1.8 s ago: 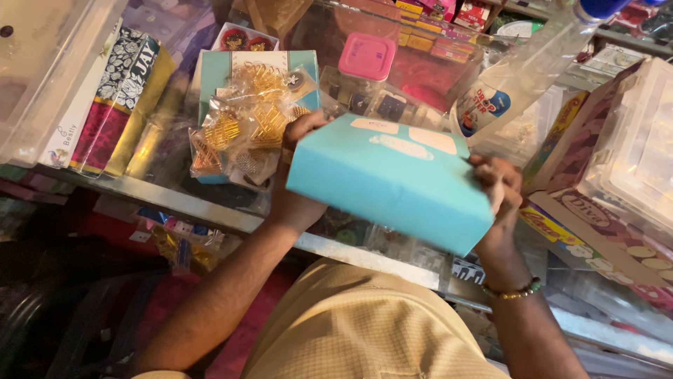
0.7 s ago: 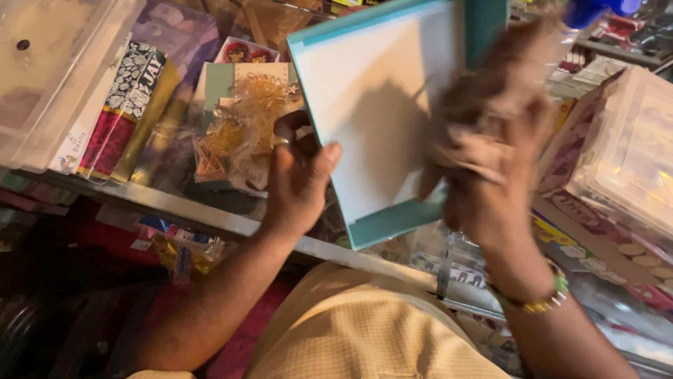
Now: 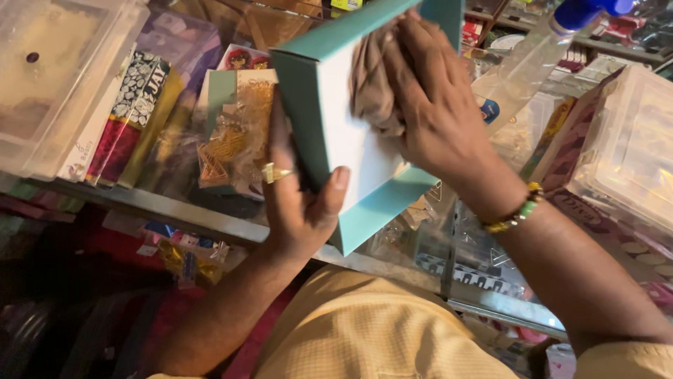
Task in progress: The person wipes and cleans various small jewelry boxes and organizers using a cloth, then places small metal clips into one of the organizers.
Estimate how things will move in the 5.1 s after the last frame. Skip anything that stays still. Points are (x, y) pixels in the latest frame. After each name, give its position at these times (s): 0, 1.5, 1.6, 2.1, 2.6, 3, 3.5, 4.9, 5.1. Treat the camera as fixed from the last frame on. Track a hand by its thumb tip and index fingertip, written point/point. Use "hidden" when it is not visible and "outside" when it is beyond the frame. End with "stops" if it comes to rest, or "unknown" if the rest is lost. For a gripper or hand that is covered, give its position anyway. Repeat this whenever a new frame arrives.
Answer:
open teal box with white interior: (363, 121) (314, 97) (340, 75) (397, 57) (392, 87) (375, 81) stops
brown cloth: (376, 79) (483, 111) (455, 162) (446, 152) (413, 202) (341, 216) (344, 229) stops
clear packet of gold ornaments: (250, 137) (250, 137) (250, 137) (250, 137) (247, 131) (245, 127) (243, 123) (362, 111) (320, 102)
left hand: (335, 166)/(276, 103) (204, 73)/(200, 29) (218, 54)/(217, 16) (354, 40)/(336, 19) (346, 83)/(346, 32) (317, 93)/(320, 58) (295, 183)/(261, 125) (363, 105)/(357, 108) (318, 70)/(311, 58)
right hand: (405, 109)/(388, 64) (525, 118)/(501, 137) (493, 117)/(462, 124) (465, 92)/(447, 98) (401, 204)/(407, 216) (352, 257)/(354, 212) (307, 168)/(305, 126) (390, 113)/(403, 97) (362, 126)/(360, 103)

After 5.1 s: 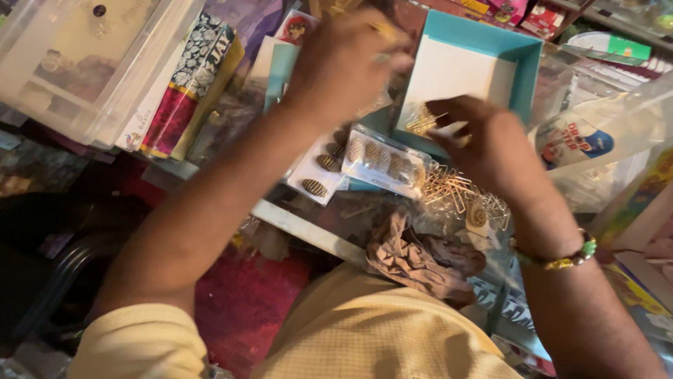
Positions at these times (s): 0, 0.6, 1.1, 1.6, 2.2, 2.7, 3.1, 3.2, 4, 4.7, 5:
clear packet of gold ornaments: (426, 121) (443, 127) stops
clear packet of gold rings: (331, 88) (323, 99) (463, 117) (470, 114) stops
clear packet of ribbed gold clips: (292, 124) (283, 129) (435, 123) hidden hidden hidden hidden hidden hidden hidden hidden
small packet of copper clips: (261, 150) (261, 150) (261, 150) (272, 141) (402, 95) (443, 113) (431, 97) stops
card of gold and silver oval brooches: (385, 162) (385, 162) (385, 162) (385, 162) (385, 162) (385, 162) (365, 158) (357, 154) (337, 143) (479, 65) (474, 50)
white card of dark oval brooches: (324, 168) (324, 168) (324, 168) (324, 168) (324, 168) (324, 168) (324, 168) (316, 165) (313, 197) hidden hidden
left hand: (402, 66)/(396, 50) (292, 149)/(285, 126) (427, 124)/(433, 92) (292, 144)/(254, 103) (404, 106)/(397, 85) (440, 130)/(449, 104) (345, 105)/(328, 81) (321, 148)/(299, 127) (330, 198)/(310, 164) (441, 75)/(456, 51) (360, 60)/(360, 26)
right hand: (435, 136)/(438, 108) (333, 122)/(316, 79) (456, 133)/(460, 95) (345, 95)/(343, 62) (458, 81)/(479, 61) (477, 137)/(491, 109) (386, 196)/(386, 132) (384, 189)/(387, 117) (385, 173)/(371, 119) (470, 112)/(492, 71) (417, 113)/(429, 62)

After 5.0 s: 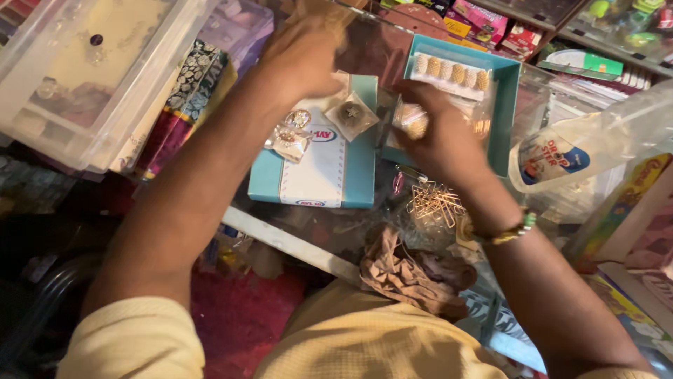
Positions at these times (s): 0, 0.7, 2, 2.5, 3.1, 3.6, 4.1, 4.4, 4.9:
brown cloth: (412, 274) (412, 274) (414, 286) (411, 289) (314, 110) (293, 128) stops
packet with round star brooch: (350, 114) (460, 108) (458, 96) stops
clear packets of sparkly brooches: (291, 134) (298, 123) (415, 106) stops
brooch on tan card: (459, 235) (459, 235) (466, 243) (441, 246) (480, 129) (469, 119) stops
small clear plastic bag: hidden hidden hidden hidden (413, 237) (428, 224) (443, 211) (444, 219) (416, 241)
small white card packet: hidden hidden hidden hidden (453, 237) (456, 243) (461, 250) (469, 262) (478, 268)
left hand: (341, 82)/(340, 49) (300, 138)/(307, 112) (404, 300)/(413, 277) (407, 310)/(410, 281) (283, 129)/(289, 95) (381, 228)/(391, 209) (442, 225)/(437, 221) (435, 231)/(431, 229) (421, 256)/(405, 213)
right hand: (397, 132)/(406, 84) (454, 120)/(459, 94) (478, 243)/(479, 218) (438, 250)/(456, 236) (469, 141)/(483, 116) (411, 236)/(418, 213) (456, 245)/(462, 222) (478, 245)/(467, 239) (484, 252)/(482, 239)

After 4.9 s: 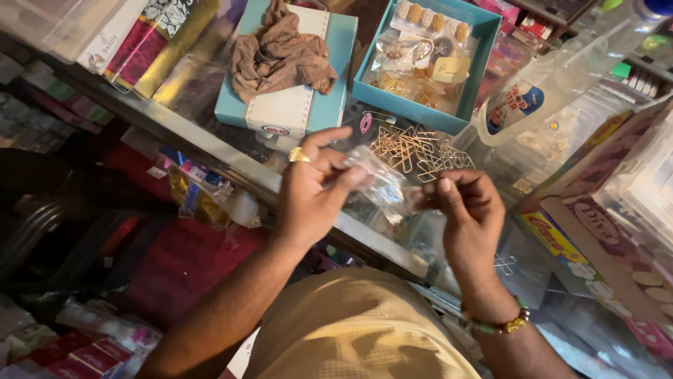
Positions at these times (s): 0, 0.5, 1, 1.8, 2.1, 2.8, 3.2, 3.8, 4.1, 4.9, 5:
small clear plastic bag: (376, 181) (363, 195) (354, 171) (367, 175) (362, 184) (359, 202) (355, 199) (327, 171) (347, 163) stops
small white card packet: (423, 197) (406, 187) (385, 175) stops
rose-gold metal clips: (405, 149) (405, 149) (405, 149) (405, 149) (405, 149) (405, 149) (405, 149) (405, 149) (369, 139) (346, 131) (347, 134)
left hand: (368, 178)/(357, 137) (347, 182)/(352, 134) (322, 143)/(335, 125) (341, 148)/(350, 133) (334, 151)/(345, 146) (316, 207)/(338, 198) (312, 217)/(326, 203) (314, 178)/(314, 155) (319, 169)/(330, 149) (327, 160)/(327, 144) (331, 155)/(326, 141)
right hand: (432, 186)/(433, 176) (371, 178)/(376, 175) (349, 179)/(357, 166) (383, 189)/(409, 164) (388, 187)/(407, 175) (356, 209)/(373, 202) (353, 206)/(351, 196) (364, 173)/(367, 165) (373, 142)/(371, 129) (348, 147)/(341, 138) (346, 150)/(332, 135)

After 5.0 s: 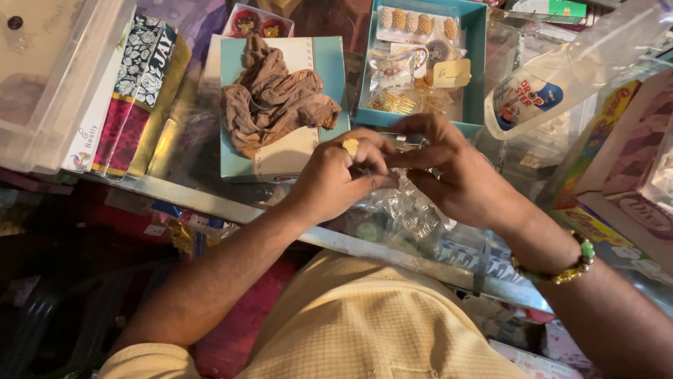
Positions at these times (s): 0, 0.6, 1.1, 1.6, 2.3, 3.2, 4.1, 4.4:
small clear plastic bag: (387, 179) (367, 175) (364, 191) (379, 182) (379, 185) (368, 183) (386, 200) (369, 185)
rose-gold metal clips: (399, 160) (400, 168) (400, 168) (432, 153) (389, 169) (367, 183) (387, 195) (370, 181)
left hand: (389, 186)/(381, 173) (371, 179)/(361, 171) (368, 167)/(364, 168) (380, 189)/(373, 171) (387, 184)/(379, 176) (368, 189)/(363, 148) (385, 210)/(394, 184) (368, 189)/(371, 162)
right hand: (405, 178)/(388, 166) (411, 177)/(405, 162) (415, 160)/(418, 153) (465, 138)/(462, 140) (406, 179)/(391, 166) (399, 208)/(398, 194) (402, 181)/(400, 169) (414, 163)/(389, 158)

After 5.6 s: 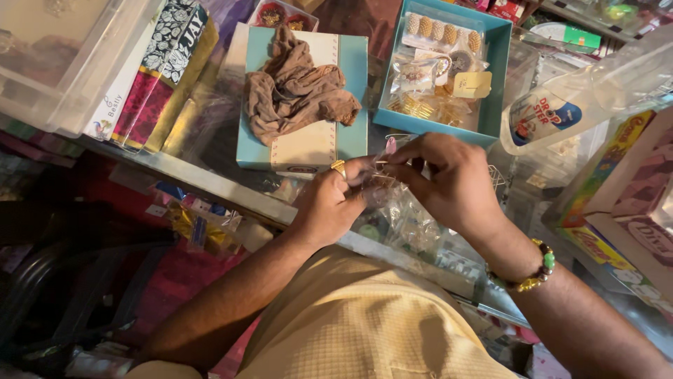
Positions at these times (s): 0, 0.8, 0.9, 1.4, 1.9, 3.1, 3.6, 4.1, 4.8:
small clear plastic bag: (379, 184) (366, 176) (367, 177) (376, 179) (378, 188) (377, 187) (376, 189) (381, 187) (378, 194)
rose-gold metal clips: (380, 174) (366, 175) (367, 176) (377, 175) (379, 184) (375, 186) (375, 186) (381, 185) (377, 193)
left hand: (385, 193)/(389, 162) (363, 175)/(368, 153) (363, 176)/(369, 153) (377, 188)/(381, 162) (381, 193)/(386, 163) (372, 186)/(379, 162) (377, 193)/(380, 168) (383, 201)/(383, 171) (379, 199)/(381, 171)
right hand: (398, 167)/(401, 158) (417, 175)/(416, 168) (416, 176)/(409, 164) (436, 148)/(431, 148) (387, 162)/(387, 160) (445, 173)/(452, 149) (440, 165)/(455, 161) (405, 174)/(407, 164) (401, 198)/(386, 185)

